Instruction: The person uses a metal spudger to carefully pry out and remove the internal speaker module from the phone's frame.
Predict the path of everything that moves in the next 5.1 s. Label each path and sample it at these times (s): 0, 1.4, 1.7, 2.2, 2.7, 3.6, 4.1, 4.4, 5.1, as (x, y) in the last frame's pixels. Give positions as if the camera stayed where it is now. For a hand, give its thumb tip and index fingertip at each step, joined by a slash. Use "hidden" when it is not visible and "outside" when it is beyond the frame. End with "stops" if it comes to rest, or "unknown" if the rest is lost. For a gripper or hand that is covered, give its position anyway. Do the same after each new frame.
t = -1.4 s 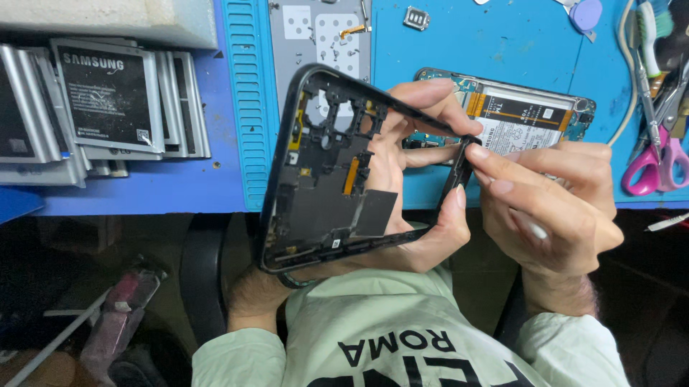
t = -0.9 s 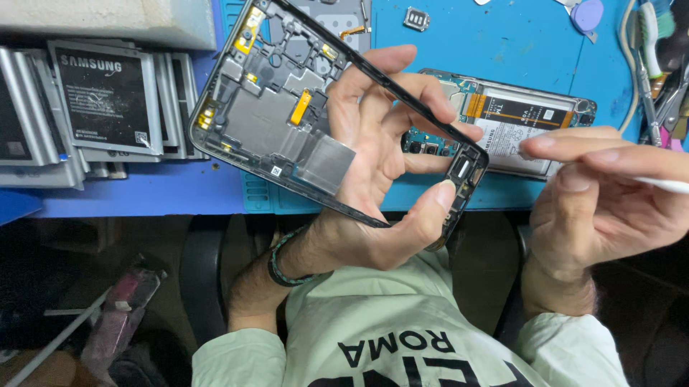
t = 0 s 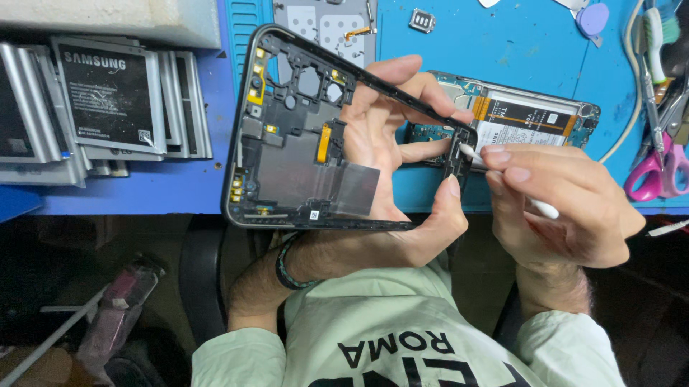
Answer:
black phone frame: (344, 140) (366, 182) (360, 169) (353, 162) (366, 174) (379, 204) (352, 155) (348, 146) (416, 263)
white cotton swab: (509, 182) (501, 202) (529, 233) (590, 186) (521, 184) (530, 142) (645, 148) (640, 162) (560, 172)
left hand: (450, 187)/(418, 73) (451, 193)/(450, 99) (448, 194)/(439, 95) (451, 200)/(434, 93) (454, 199)/(442, 98) (476, 204)/(462, 116) (454, 203)/(431, 88) (452, 196)/(421, 78) (469, 196)/(499, 142)
right hand: (503, 177)/(525, 184) (495, 204)/(499, 196) (513, 194)/(495, 191) (551, 173)/(579, 176) (514, 175)/(510, 176) (488, 143)/(505, 166) (653, 151)/(613, 156) (624, 173)/(598, 164) (509, 166)/(541, 164)

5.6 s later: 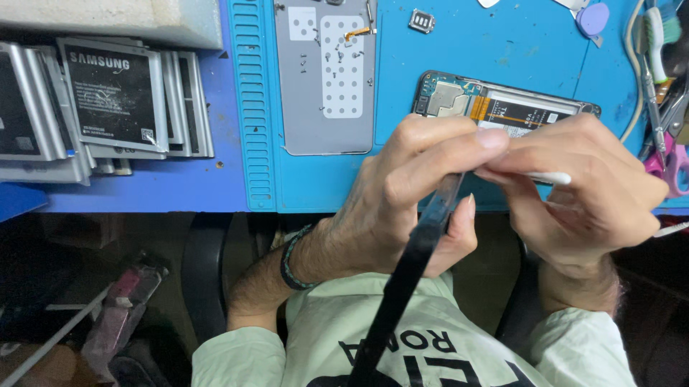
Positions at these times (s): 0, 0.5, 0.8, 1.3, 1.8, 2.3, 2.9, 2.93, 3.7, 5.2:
black phone frame: (409, 267) (400, 269) (373, 248) (350, 136) (360, 144) (342, 156) (350, 238) (354, 237) (476, 154) (480, 160)
white cotton swab: (527, 174) (540, 178) (530, 158) (645, 130) (659, 134) (563, 66) stops
left hand: (455, 195)/(486, 143) (454, 207)/(488, 141) (456, 208)/(465, 135) (437, 184)/(386, 55) (447, 189)/(391, 64) (452, 193)/(394, 72) (471, 273)/(404, 158) (475, 275)/(408, 160) (302, 205)/(250, 172) outside
right hand: (494, 152)/(499, 161) (510, 148)/(507, 161) (503, 153)/(528, 159) (634, 150)/(638, 135) (653, 137)/(664, 134) (587, 75)/(599, 83) (427, 261)/(488, 165) (430, 260)/(491, 165) (523, 202)/(606, 141) (548, 186)/(596, 147)

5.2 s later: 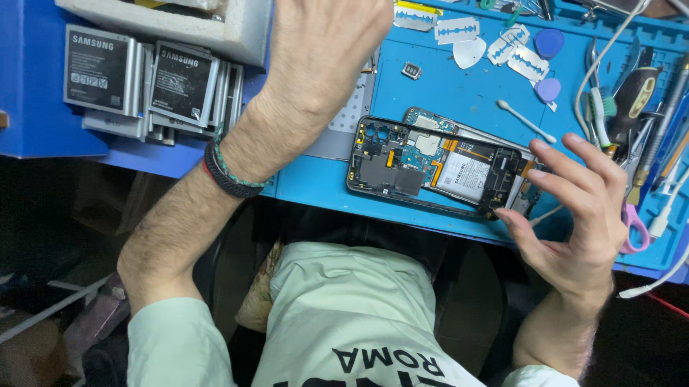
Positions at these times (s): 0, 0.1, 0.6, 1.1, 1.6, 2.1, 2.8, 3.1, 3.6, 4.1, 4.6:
black phone frame: (435, 170) (435, 169) (456, 156) stops
small silver-faced speaker module: hidden hidden hidden (523, 58) (540, 58) (538, 61) (525, 69) (526, 70) (525, 69) (518, 76) (515, 92)
left hand: (329, 5)/(369, 22) (320, 0)/(365, 26) (488, 125)/(457, 181) (513, 78)/(521, 47) (506, 106)/(521, 74) (504, 104)/(519, 77) (498, 109)/(514, 79) (496, 110)/(515, 80) (496, 117)/(517, 76) (500, 136)/(523, 75) (491, 118)/(502, 85)
right hand: (502, 212)/(538, 182) (505, 209)/(542, 179) (511, 191)/(533, 163) (509, 122)/(534, 93) (518, 157)/(542, 131) (525, 163)/(550, 133) (530, 168)/(546, 141) (533, 167)/(552, 142) (531, 166)/(551, 143) (518, 174)/(540, 145) (502, 138)/(524, 101)

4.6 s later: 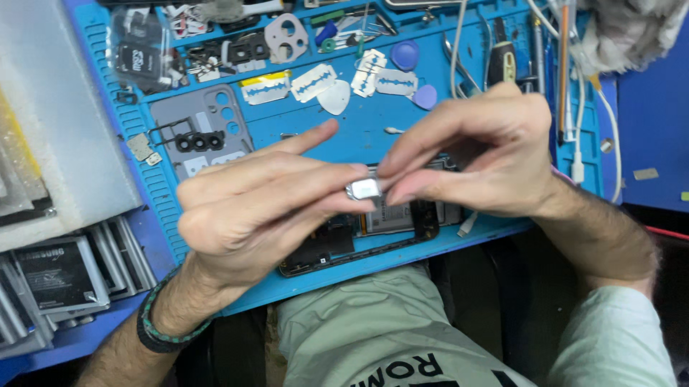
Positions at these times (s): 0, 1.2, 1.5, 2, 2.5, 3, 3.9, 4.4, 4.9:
small silver-faced speaker module: (364, 188) (373, 198) (372, 206) (366, 204) (369, 203) (358, 209) (341, 198) (340, 194) (341, 192)
metal precision screwdriver (spudger): hidden hidden hidden hidden hidden (621, 99) (518, 182) (502, 179) (490, 176)
left hand: (359, 208)/(354, 173) (379, 213)/(364, 190) (380, 221)/(366, 196) (374, 221)/(362, 198) (376, 220)/(364, 196) (366, 237)/(356, 203) (345, 229)/(334, 185) (343, 224)/(334, 185) (343, 219)/(335, 181)
right hand: (389, 201)/(391, 157) (523, 130)/(547, 132) (518, 127)/(540, 124) (529, 112)/(547, 114) (522, 100)/(533, 109) (637, 91)/(583, 83) (522, 205)/(489, 177) (515, 206)/(512, 171) (498, 202)/(518, 174)

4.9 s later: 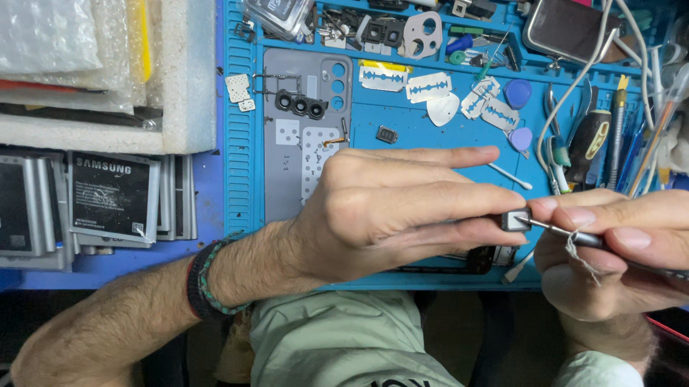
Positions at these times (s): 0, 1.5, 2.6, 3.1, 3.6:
metal precision screwdriver (spudger): (603, 243) (604, 240) (604, 240) (620, 233) outside
right hand: (613, 271)/(630, 249) (612, 267)/(629, 244) (616, 263)/(620, 239) (661, 264)/(649, 228) outside

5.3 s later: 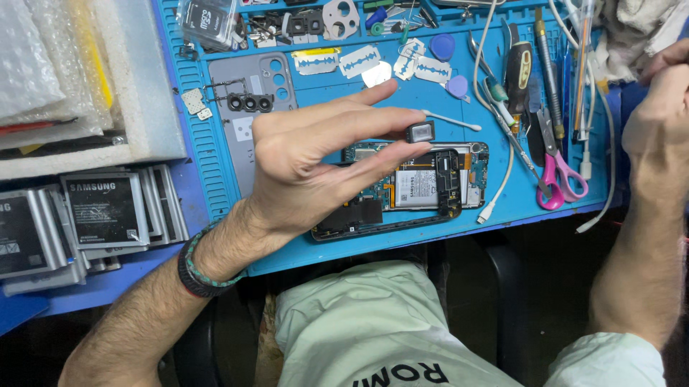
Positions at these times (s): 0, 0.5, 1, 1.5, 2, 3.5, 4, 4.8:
small silver-faced speaker module: (421, 132) (413, 123) (412, 125) (401, 109) (411, 120) (405, 127) stops
metal precision screwdriver (spudger): hidden hidden hidden (582, 48) (547, 106) (513, 144) stops
left hand: (420, 158)/(416, 124) (416, 151)/(410, 118) (414, 150)/(409, 118) (403, 135)/(397, 103) (410, 148)/(406, 113) (404, 150)/(404, 121) stops

